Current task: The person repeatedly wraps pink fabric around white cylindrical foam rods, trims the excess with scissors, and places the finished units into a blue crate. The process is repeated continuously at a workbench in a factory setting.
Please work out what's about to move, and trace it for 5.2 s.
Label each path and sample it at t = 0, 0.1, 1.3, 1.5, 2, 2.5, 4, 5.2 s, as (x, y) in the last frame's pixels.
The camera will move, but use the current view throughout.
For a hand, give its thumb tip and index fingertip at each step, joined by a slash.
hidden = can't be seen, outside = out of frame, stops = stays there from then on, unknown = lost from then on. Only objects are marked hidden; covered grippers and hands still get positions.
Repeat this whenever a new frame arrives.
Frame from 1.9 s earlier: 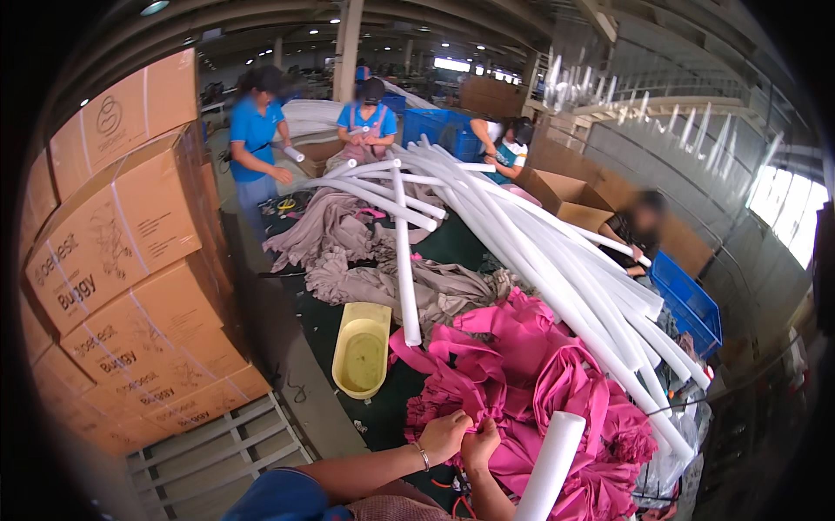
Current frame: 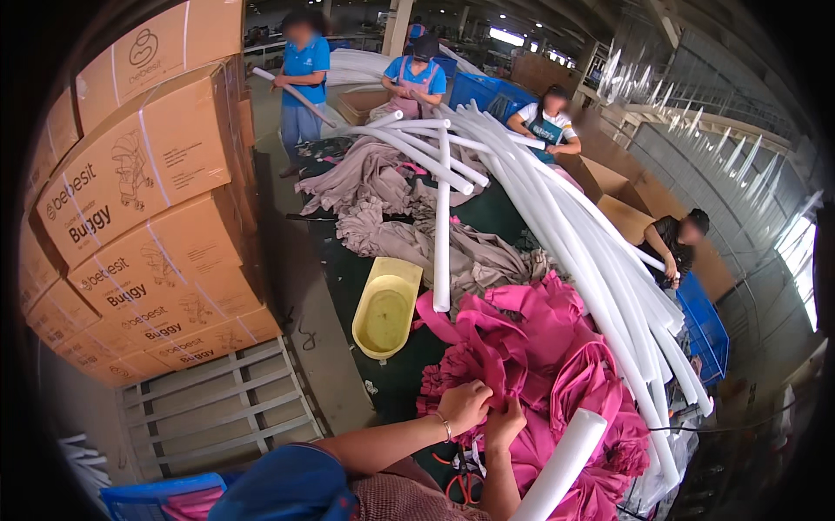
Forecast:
white foam rod: (558, 472) (558, 472) (558, 472) (566, 482) (573, 446) (573, 446) (530, 470) (511, 469)
pink fabric sleeve: (493, 371) (494, 374) (467, 369) (481, 366) (488, 370) (475, 351) stops
left hand: (486, 402)/(486, 394) (486, 403)/(484, 398) (447, 384)/(450, 379) (462, 378)/(461, 376) (505, 426)/(502, 422) (479, 396)/(483, 377) (483, 398)/(486, 395) (483, 403)/(484, 401)
right hand: (497, 404)/(500, 403) (498, 403)/(501, 404) (641, 425)/(620, 371) (554, 401)/(565, 380) (504, 409)/(505, 411) (491, 400)/(490, 397) (479, 442)/(491, 414) (476, 434)/(488, 415)

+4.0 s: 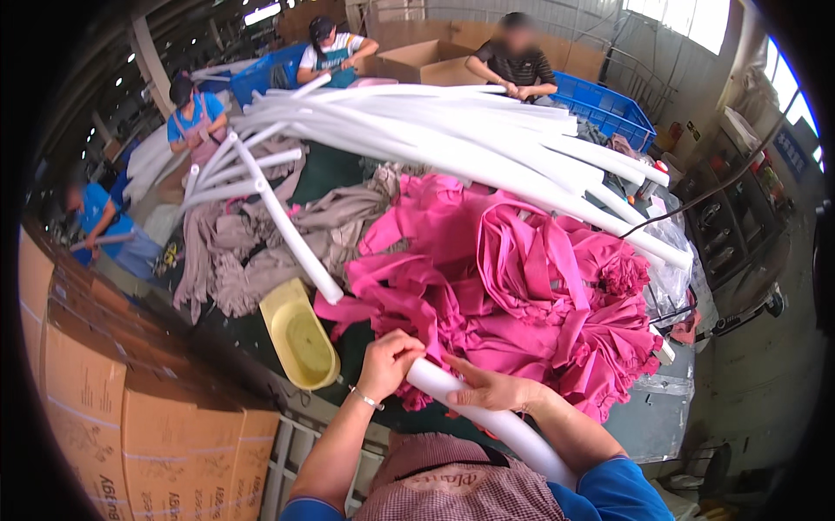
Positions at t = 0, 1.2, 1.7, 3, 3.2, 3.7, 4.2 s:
white foam rod: (493, 417) (478, 424) (476, 429) (465, 450) (469, 448) (492, 427) (451, 398)
pink fabric sleeve: (385, 323) (380, 323) (404, 317) (422, 325) (424, 322) (501, 263) (401, 270)
left hand: (421, 353)/(420, 350) (424, 359)/(422, 357) (419, 358)/(420, 357) (470, 358)/(474, 363) (461, 340)/(464, 346) (460, 360)/(458, 348) (331, 369)/(331, 366)
right hand: (447, 399)/(445, 357) (448, 385)/(446, 356) (442, 374)/(443, 346) (466, 415)/(480, 405) (464, 426)/(484, 414) (534, 358)/(525, 364) (472, 315)/(447, 346)

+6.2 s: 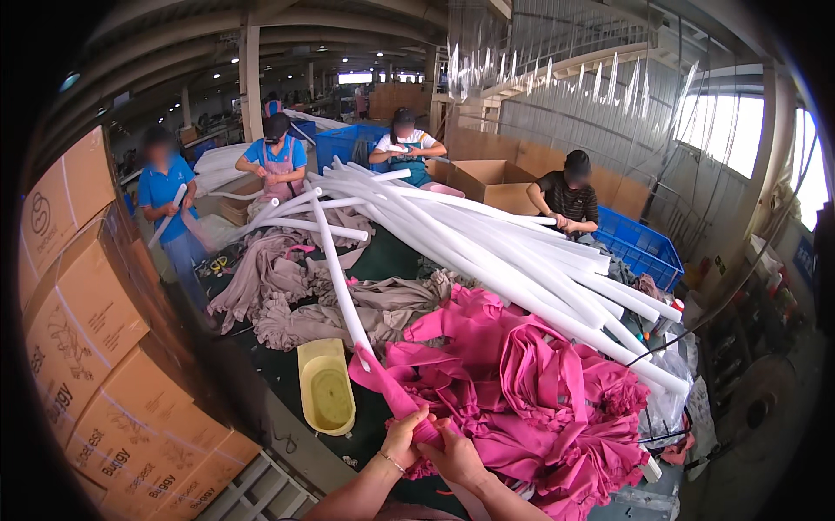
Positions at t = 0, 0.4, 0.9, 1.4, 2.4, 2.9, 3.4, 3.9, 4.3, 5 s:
pink fabric sleeve: (402, 399) (410, 398) (415, 418) (440, 421) (435, 447) (424, 444) (429, 458) (428, 424) (453, 465) (443, 451)
left hand: (424, 408)/(429, 412) (433, 411)/(440, 400) (420, 384)/(415, 387) (445, 390)/(441, 382) (458, 455)/(455, 435) (439, 439)/(440, 429) (403, 406)/(408, 412) (420, 393)/(426, 391) (474, 455)/(467, 413) (414, 447)/(415, 441)
right hand: (420, 452)/(437, 434) (428, 448)/(444, 430) (431, 475)/(433, 469) (438, 477)/(446, 449) (450, 467)/(450, 438) (443, 464)/(432, 436) (430, 485)/(433, 480) (442, 474)/(461, 424) (456, 464)/(454, 438) (446, 456)/(445, 440)

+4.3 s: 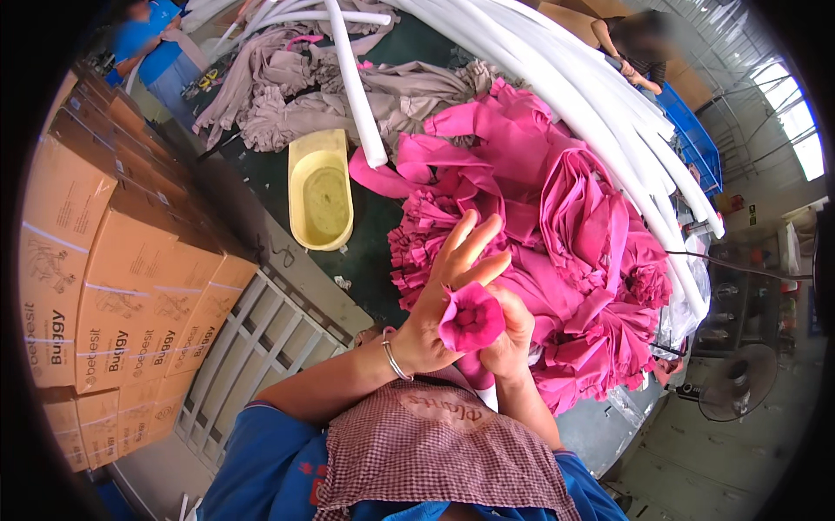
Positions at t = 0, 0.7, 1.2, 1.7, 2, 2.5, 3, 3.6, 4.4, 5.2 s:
white foam rod: (478, 367) (476, 344) (498, 356) (564, 398) (569, 415) (591, 422) (522, 365) (410, 273) (405, 236) (378, 211)
pink fabric sleeve: (471, 326) (459, 300) (480, 306) (513, 343) (529, 357) (558, 414) (532, 297) (391, 224) (391, 213) (368, 199)
left hand: (504, 320)/(509, 253) (421, 290)/(424, 284) (438, 286)/(447, 280) (467, 322)/(469, 311) (506, 344)/(492, 346) (514, 407)/(495, 408) (546, 334)/(562, 265) (373, 88)/(371, 95) (327, 50)/(331, 62) (327, 67)/(319, 76)
right hand: (473, 322)/(476, 281) (460, 304)/(463, 280) (481, 310)/(489, 284) (514, 352)/(516, 324) (521, 375)/(540, 344) (565, 403)/(581, 399) (499, 338)/(506, 319) (417, 361)/(420, 355) (463, 376)/(462, 363) (423, 344)/(425, 337)

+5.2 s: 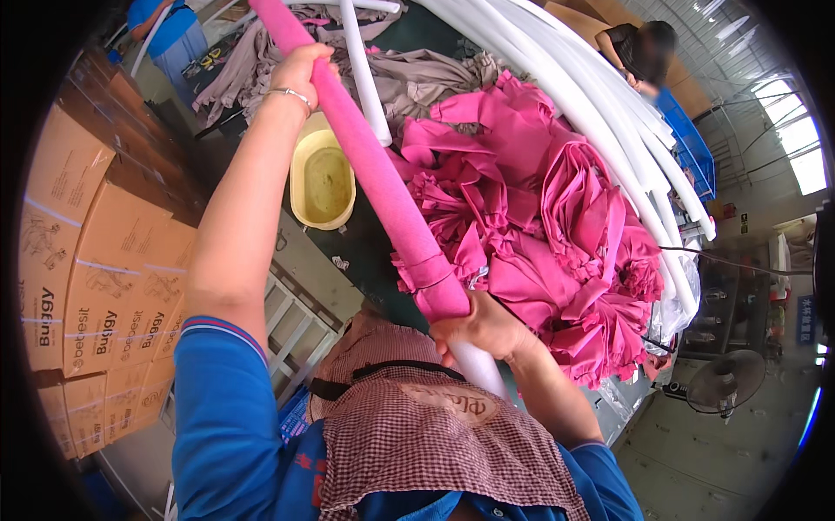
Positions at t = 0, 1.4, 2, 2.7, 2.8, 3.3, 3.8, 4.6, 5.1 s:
white foam rod: (385, 189) (404, 304) (405, 295) (374, 338) (373, 333) (330, 357) (322, 328) (324, 363) (295, 381)
pink fabric sleeve: (376, 176) (359, 339) (359, 334) (368, 340) (368, 336) (325, 360) (322, 328) (324, 363) (295, 381)
short white foam offcut: hidden hidden hidden (472, 258) (471, 259) (296, 187) outside hidden hidden
left hand: (339, 47)/(331, 55) (436, 314)/(442, 286) (431, 284)/(433, 287) (451, 297)/(452, 294) (447, 296)/(447, 286) (368, 244)/(326, 212) (249, 483)/(255, 476) (348, 350)/(331, 335) (338, 342)/(313, 320)
right hand: (426, 323)/(427, 317) (472, 354)/(476, 345) (454, 353)/(470, 309) (448, 359)/(473, 353) (458, 360)/(479, 353) (399, 315)/(396, 282) (312, 239)/(313, 236) (415, 175)/(413, 189) (360, 280)/(354, 279)

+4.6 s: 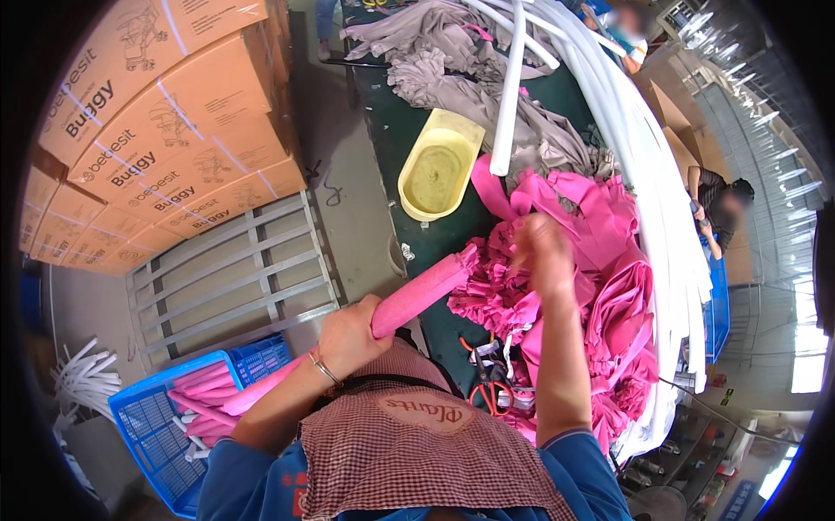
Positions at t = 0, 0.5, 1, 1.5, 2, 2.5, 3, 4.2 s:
white foam rod: (359, 331) (316, 331) (301, 357) (238, 365) hidden hidden hidden hidden
pink fabric sleeve: (359, 331) (316, 331) (301, 357) (238, 365) hidden hidden hidden hidden
white foam rod: (514, 81) (514, 81) (514, 81) (514, 81) (519, 79) (537, 113) (562, 254) (518, 332)
left hand: (389, 332)/(381, 310) (386, 319)/(376, 288) (331, 358)/(321, 327) (277, 372)/(275, 352) (246, 382)/(231, 365) (366, 283)/(369, 274) (572, 185)/(563, 202) (569, 252)/(570, 253)
right hand: (536, 222)/(524, 232) (449, 279)/(444, 275) (364, 323)/(361, 316) (361, 354)/(348, 339) (493, 185)/(515, 172) (537, 238)/(531, 235) outside (429, 482)/(457, 445)

